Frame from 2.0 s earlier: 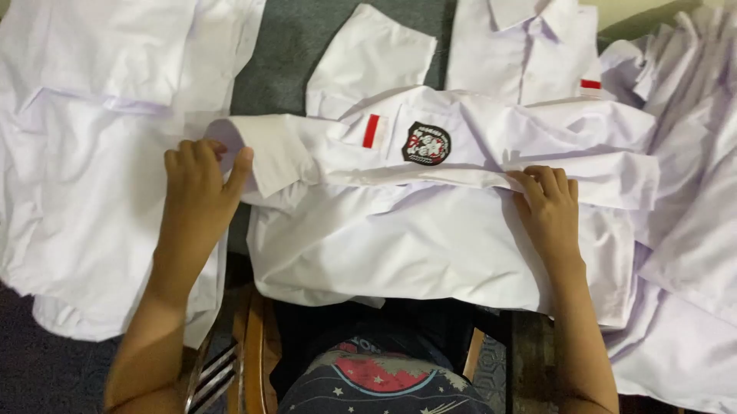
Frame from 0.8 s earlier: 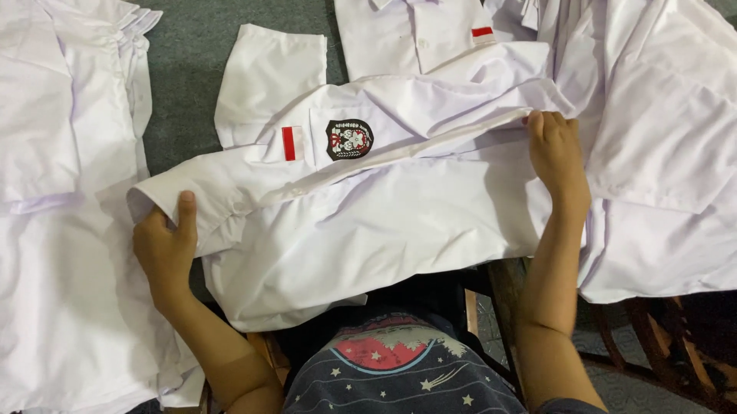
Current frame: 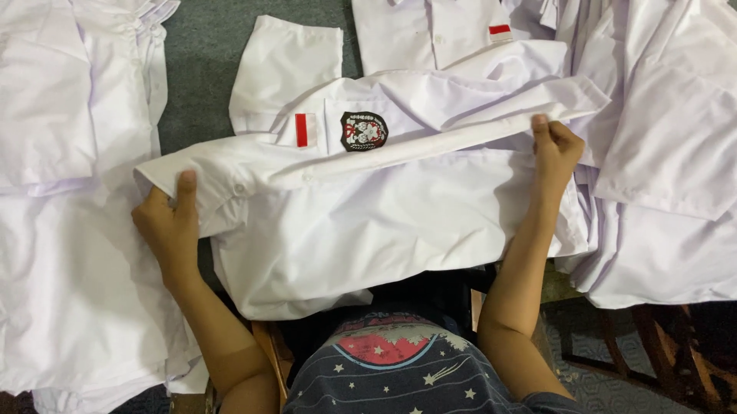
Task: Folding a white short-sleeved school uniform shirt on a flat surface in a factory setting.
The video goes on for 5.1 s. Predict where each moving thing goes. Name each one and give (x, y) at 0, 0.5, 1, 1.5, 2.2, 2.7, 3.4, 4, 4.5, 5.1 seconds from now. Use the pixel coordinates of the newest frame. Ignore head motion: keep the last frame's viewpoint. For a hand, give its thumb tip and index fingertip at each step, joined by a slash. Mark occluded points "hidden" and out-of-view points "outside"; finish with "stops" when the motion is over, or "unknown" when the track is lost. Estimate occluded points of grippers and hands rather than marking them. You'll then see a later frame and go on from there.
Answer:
left hand: (190, 163)/(189, 206) (188, 158)/(186, 201) (188, 167)/(182, 202) (194, 168)/(166, 181) (181, 167)/(179, 191) (271, 172)/(277, 169) (355, 160)/(355, 156) (345, 155)/(353, 155) (350, 154)/(354, 155) (352, 153)/(353, 156)
right hand: (539, 115)/(536, 143) (539, 118)/(530, 132) (560, 143)/(572, 134) (558, 141)/(585, 113) (584, 147)/(571, 109) (452, 154)/(444, 135) (364, 171)/(364, 163) (361, 173)/(363, 169) (362, 166)/(366, 165) (360, 167)/(368, 163)

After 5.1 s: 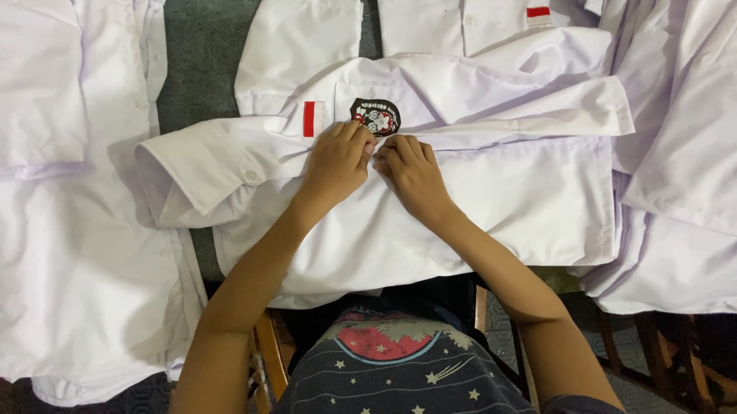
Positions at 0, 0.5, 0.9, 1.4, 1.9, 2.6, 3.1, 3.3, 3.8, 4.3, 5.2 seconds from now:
left hand: (368, 146)/(368, 149) (364, 144)/(369, 145) (364, 139)/(371, 142) (367, 143)/(373, 148) (372, 159)/(376, 148) (373, 157)/(375, 148) (369, 156)/(369, 153) (364, 156)/(365, 165) (367, 160)/(364, 172) (365, 161)/(362, 170) (363, 160)/(362, 165)

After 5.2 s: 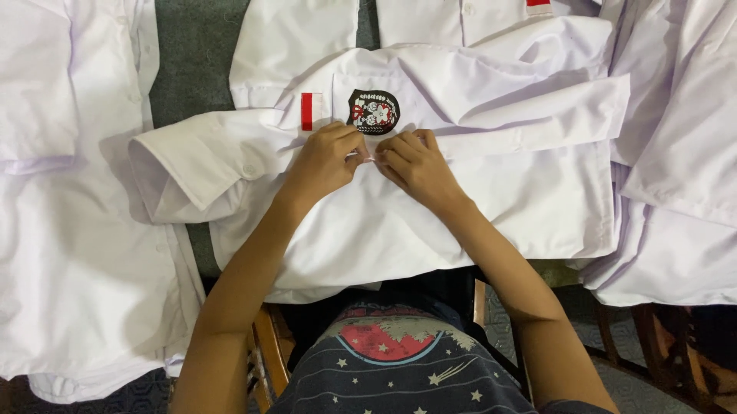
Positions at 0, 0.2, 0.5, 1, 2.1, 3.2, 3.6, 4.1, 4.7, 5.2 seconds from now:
left hand: (361, 152)/(360, 158) (360, 158)/(358, 157) (344, 131)/(351, 122) (335, 154)/(345, 123) (324, 156)/(340, 126) (328, 154)/(337, 121) (421, 153)/(421, 139) (431, 150)/(426, 140) (428, 132)/(420, 136) (426, 131)/(420, 137)
right hand: (377, 158)/(385, 162) (390, 161)/(399, 156) (434, 156)/(421, 133) (473, 151)/(462, 121) (576, 121)/(559, 106) (619, 137)/(625, 96) (449, 166)/(445, 157) (456, 157)/(451, 150) (434, 152)/(435, 147) (433, 154)/(438, 150)

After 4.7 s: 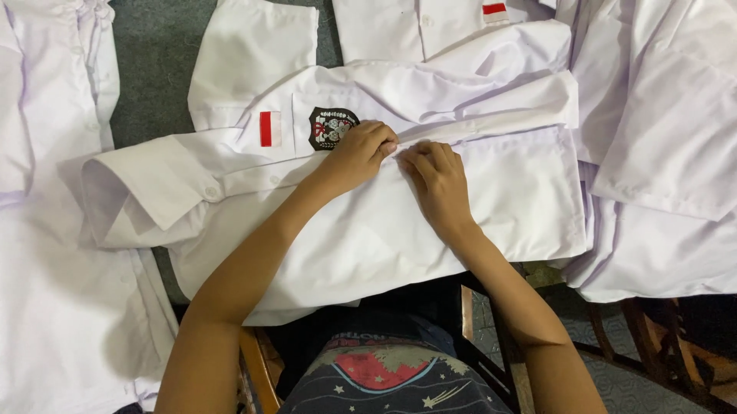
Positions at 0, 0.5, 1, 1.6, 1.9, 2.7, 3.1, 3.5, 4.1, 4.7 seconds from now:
left hand: (396, 144)/(390, 148) (394, 143)/(390, 148) (397, 142)/(395, 153) (398, 143)/(396, 154) (397, 146)/(397, 154) (397, 165)/(399, 156) (395, 163)/(396, 155) (396, 163)/(399, 152) (397, 164)/(398, 156) (397, 159)/(389, 163)

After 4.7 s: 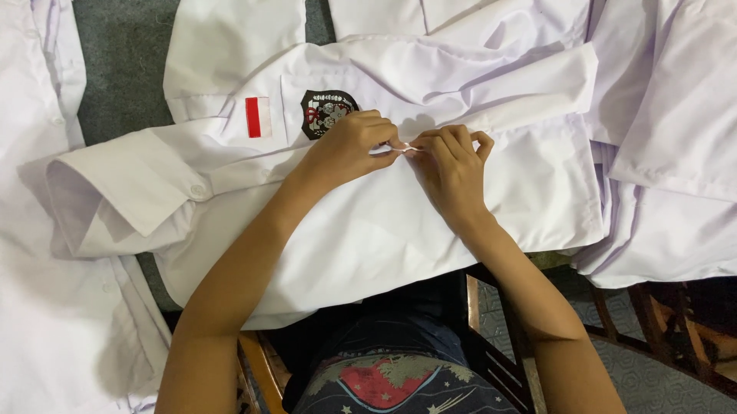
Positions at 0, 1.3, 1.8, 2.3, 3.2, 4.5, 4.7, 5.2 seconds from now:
left hand: (398, 148)/(390, 152) (398, 154)/(396, 147) (394, 151)/(403, 138) (395, 153)/(402, 143) (402, 152)/(398, 149) (398, 149)/(402, 147) (396, 149)/(400, 139) (389, 135)/(394, 110)
right hand: (407, 147)/(413, 146) (409, 150)/(407, 154) (407, 152)/(411, 153) (405, 153)/(410, 151) (408, 150)/(411, 151) (550, 110)/(543, 84) (528, 117)/(540, 84) (566, 96)/(560, 91)

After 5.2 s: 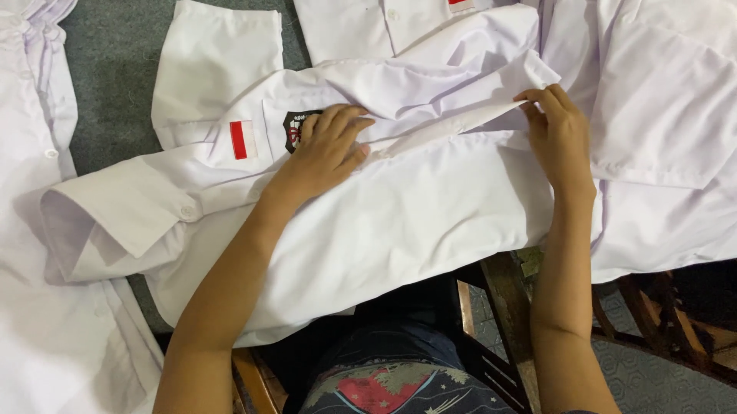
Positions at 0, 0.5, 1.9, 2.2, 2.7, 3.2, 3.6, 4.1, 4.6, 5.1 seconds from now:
left hand: (367, 150)/(370, 127) (374, 162)/(378, 129) (449, 143)/(446, 137) (447, 140)/(440, 135) (449, 131)/(446, 135) stops
right hand: (525, 105)/(519, 101) (538, 105)/(525, 98) (461, 161)/(458, 149) (451, 162)/(454, 149) (463, 156)/(462, 148) (450, 155)/(455, 144) (452, 155)/(455, 146) (451, 154)/(455, 150) (453, 144)/(455, 142) (455, 139)/(458, 138)

